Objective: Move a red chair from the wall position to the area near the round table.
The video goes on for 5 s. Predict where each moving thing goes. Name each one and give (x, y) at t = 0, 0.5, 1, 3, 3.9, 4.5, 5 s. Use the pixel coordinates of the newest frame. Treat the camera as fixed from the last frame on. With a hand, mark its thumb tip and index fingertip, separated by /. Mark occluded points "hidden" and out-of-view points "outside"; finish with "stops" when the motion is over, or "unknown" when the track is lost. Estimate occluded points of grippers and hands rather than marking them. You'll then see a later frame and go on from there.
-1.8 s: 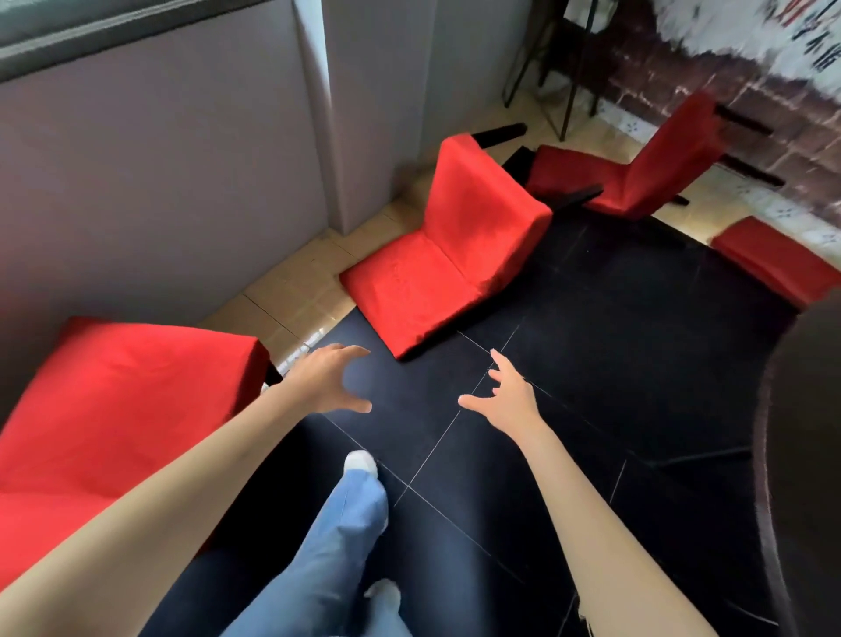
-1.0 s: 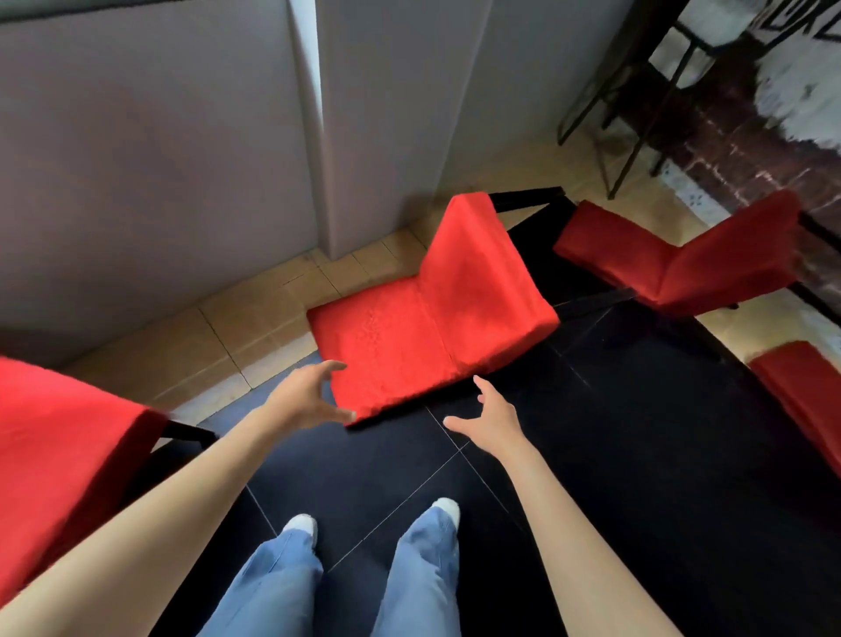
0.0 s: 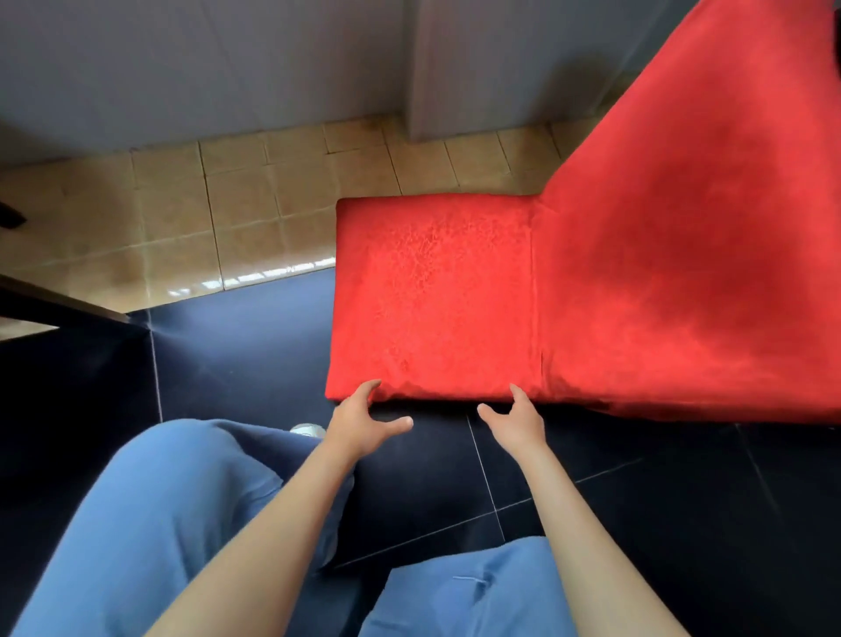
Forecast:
red covered chair: (552, 296) (552, 296) (535, 304) (540, 302) (524, 316) (471, 375) (414, 413)
left hand: (411, 422)/(379, 381) (416, 399)/(365, 384) (415, 380)/(364, 393) (421, 359)/(369, 398) (393, 369)/(327, 417) (312, 422)/(220, 473) (241, 441)/(129, 488)
right hand: (479, 406)/(512, 385) (469, 397)/(518, 381) (478, 366)/(537, 383) (478, 362)/(514, 390) (459, 370)/(528, 423) (391, 430)/(467, 505) (331, 461)/(411, 564)

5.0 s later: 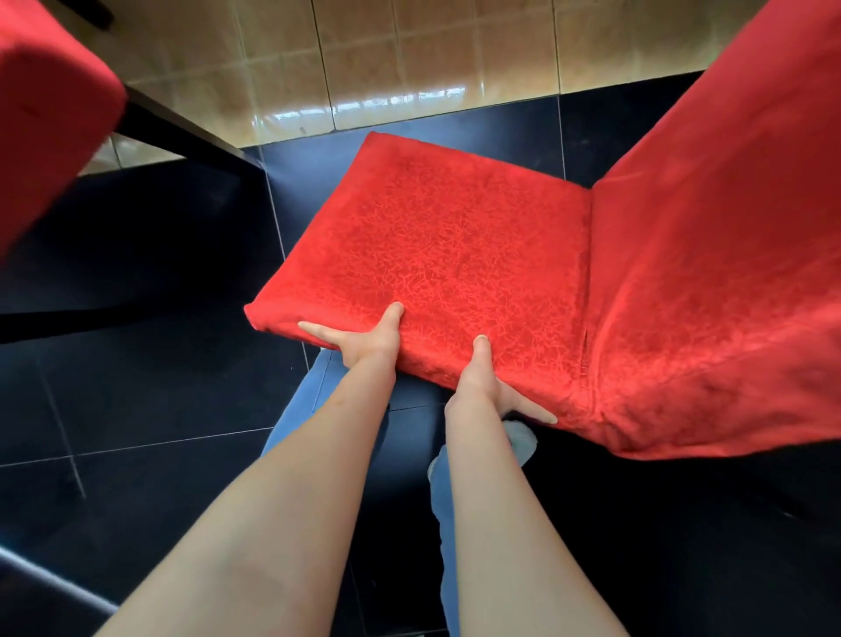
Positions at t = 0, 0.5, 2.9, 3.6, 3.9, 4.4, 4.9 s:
red covered chair: (589, 302) (585, 283) (784, 32) outside outside (675, 2) (687, 12)
left hand: (399, 303)/(303, 329) (390, 271)/(277, 295) (503, 20)/(344, 27) (350, 88)/outside (349, 100)/(343, 9) (344, 112)/(348, 17) (350, 93)/(350, 28)
right hand: (484, 332)/(546, 424) (477, 311)/(542, 415) (594, 77)/(723, 169) (440, 138)/(505, 10) (426, 140)/(467, 18) (429, 142)/(472, 34) (437, 136)/(492, 67)

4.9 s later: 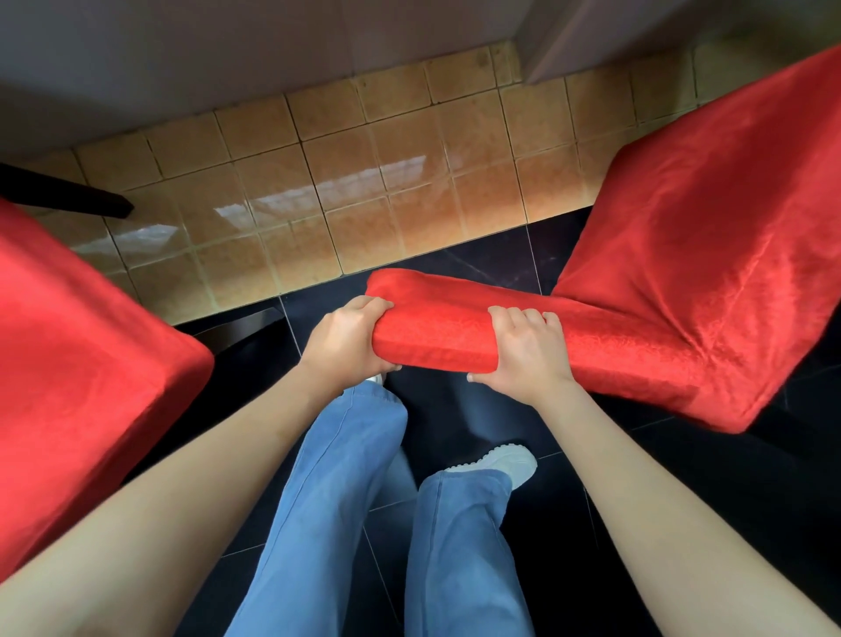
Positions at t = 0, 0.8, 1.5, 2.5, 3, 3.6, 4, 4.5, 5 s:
red covered chair: (628, 319) (692, 336) outside hidden outside outside outside outside hidden
left hand: (403, 364)/(391, 304) (391, 358)/(387, 312) (542, 442)/(516, 307) unknown
right hand: (465, 373)/(495, 312) (485, 363)/(518, 312) (621, 416)/(677, 355) outside outside outside outside outside outside

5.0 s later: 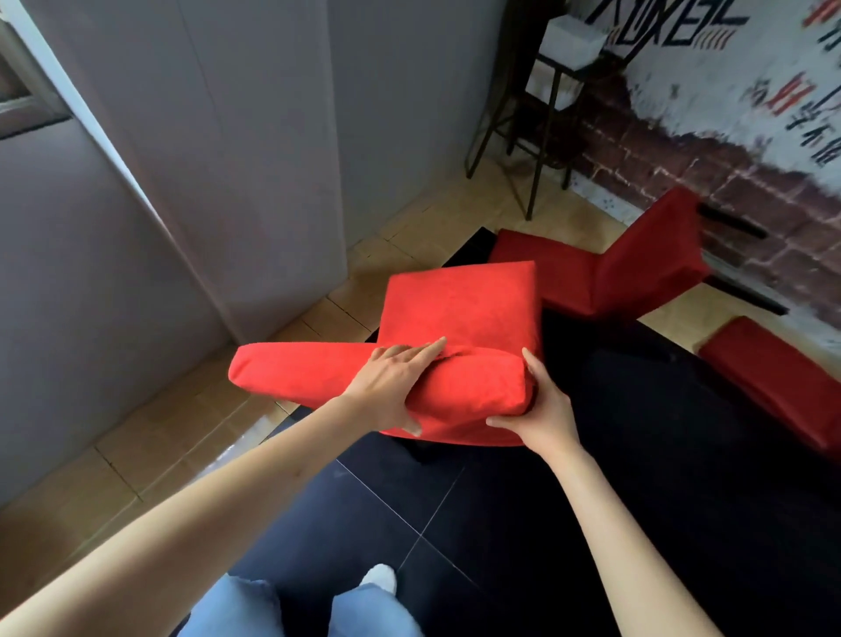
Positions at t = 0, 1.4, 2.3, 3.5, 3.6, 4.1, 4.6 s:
red covered chair: (444, 336) (482, 380) (426, 404) (413, 385) (404, 380) (381, 372) (410, 390)
left hand: (417, 433)/(437, 334) (418, 417)/(432, 361) (355, 451)/(372, 389) (314, 408)/(346, 354) (307, 400)/(339, 350) (287, 398)/(336, 341) (381, 399)/(423, 347)
right hand: (483, 426)/(522, 348) (538, 497)/(576, 445) (481, 529)/(523, 468) (430, 497)/(478, 449) (419, 492)/(469, 447) (407, 507)/(473, 434) (489, 525)/(560, 460)

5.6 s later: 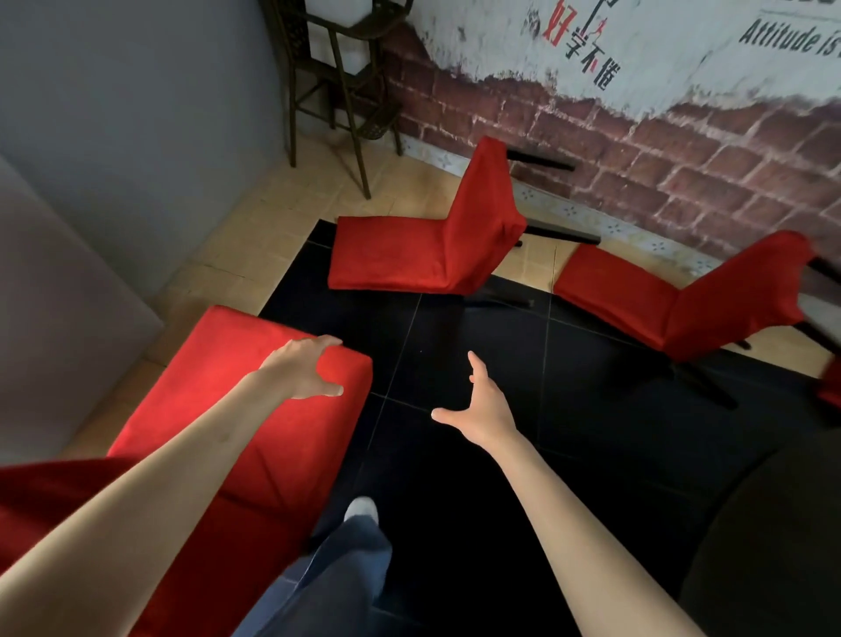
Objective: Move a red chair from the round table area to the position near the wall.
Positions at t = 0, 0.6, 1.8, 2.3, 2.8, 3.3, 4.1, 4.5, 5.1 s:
left hand: (342, 390)/(339, 337) (399, 253)/(384, 229) (356, 192)/(347, 188) (377, 266)/(362, 261) (388, 281)/(372, 273) (379, 276)/(355, 275) (370, 274)/(347, 276) (377, 273)/(349, 276) (377, 275)/(349, 278)
right hand: (432, 411)/(473, 349) (463, 264)/(490, 233) (393, 200)/(415, 204) (403, 264)/(423, 265) (403, 280)/(426, 276) (402, 276)/(427, 277) (412, 275)/(436, 278) stops

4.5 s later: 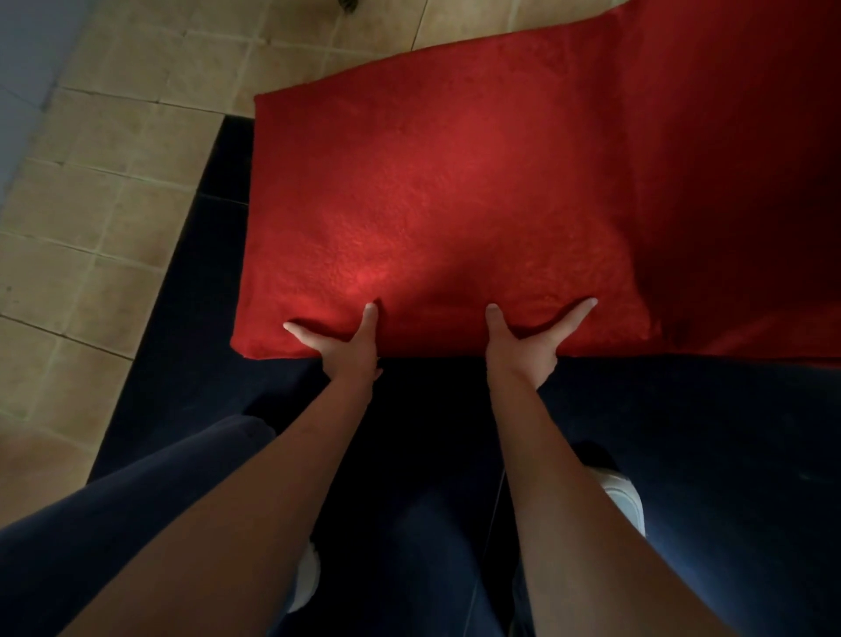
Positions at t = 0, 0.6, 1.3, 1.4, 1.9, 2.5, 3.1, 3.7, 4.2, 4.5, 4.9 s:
red covered chair: (624, 190) (629, 188) (616, 191) (611, 188) (610, 166) (585, 84) outside outside outside outside outside
left hand: (372, 301)/(286, 324) (376, 303)/(289, 326) (344, 330)/(236, 358) (331, 339)/(222, 364) (255, 332)/(126, 349) (153, 264)/(7, 300) outside outside outside outside outside
right hand: (494, 299)/(598, 303) (491, 304)/(597, 305) (477, 329)/(603, 326) (468, 333)/(599, 333) (418, 321)/(584, 331) (344, 231)/(553, 241) outside outside outside outside outside

